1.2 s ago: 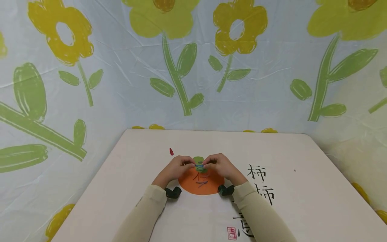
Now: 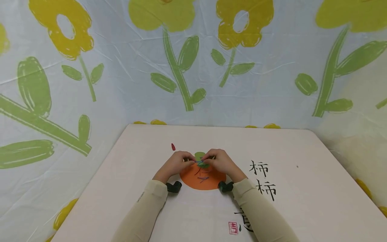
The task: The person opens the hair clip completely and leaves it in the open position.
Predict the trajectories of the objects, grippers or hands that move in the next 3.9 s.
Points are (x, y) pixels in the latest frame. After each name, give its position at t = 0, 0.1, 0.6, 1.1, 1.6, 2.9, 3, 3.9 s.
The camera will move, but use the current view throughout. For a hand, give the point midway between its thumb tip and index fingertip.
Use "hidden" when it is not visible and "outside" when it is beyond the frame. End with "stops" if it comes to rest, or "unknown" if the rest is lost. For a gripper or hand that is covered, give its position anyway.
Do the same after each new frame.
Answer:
blue hair clip: (199, 162) (199, 162) (196, 162) (195, 164) (195, 166) stops
left hand: (196, 163) (195, 164) (192, 165) (192, 167) (192, 169) (189, 167) (188, 166) (179, 152)
right hand: (203, 161) (203, 161) (199, 161) (198, 163) (197, 164) (196, 163) (196, 162) (187, 153)

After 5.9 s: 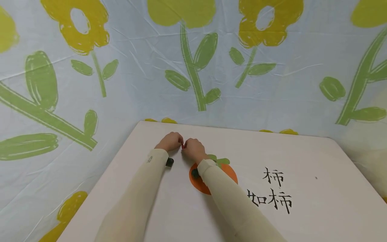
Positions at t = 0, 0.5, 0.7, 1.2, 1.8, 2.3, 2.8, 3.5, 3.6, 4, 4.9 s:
red hair clip: (183, 145) (183, 146) (183, 147) (183, 147) (189, 146) (194, 145) (201, 148) (210, 155) (211, 156) (213, 159) (213, 161)
left hand: (181, 145) (182, 147) (182, 147) (182, 147) (187, 147) (192, 147) (198, 150) (207, 157) (208, 158) (210, 160) (210, 162)
right hand: (185, 150) (186, 151) (187, 151) (188, 150) (194, 147) (199, 147) (206, 149) (216, 157) (216, 159) (218, 162) (218, 163)

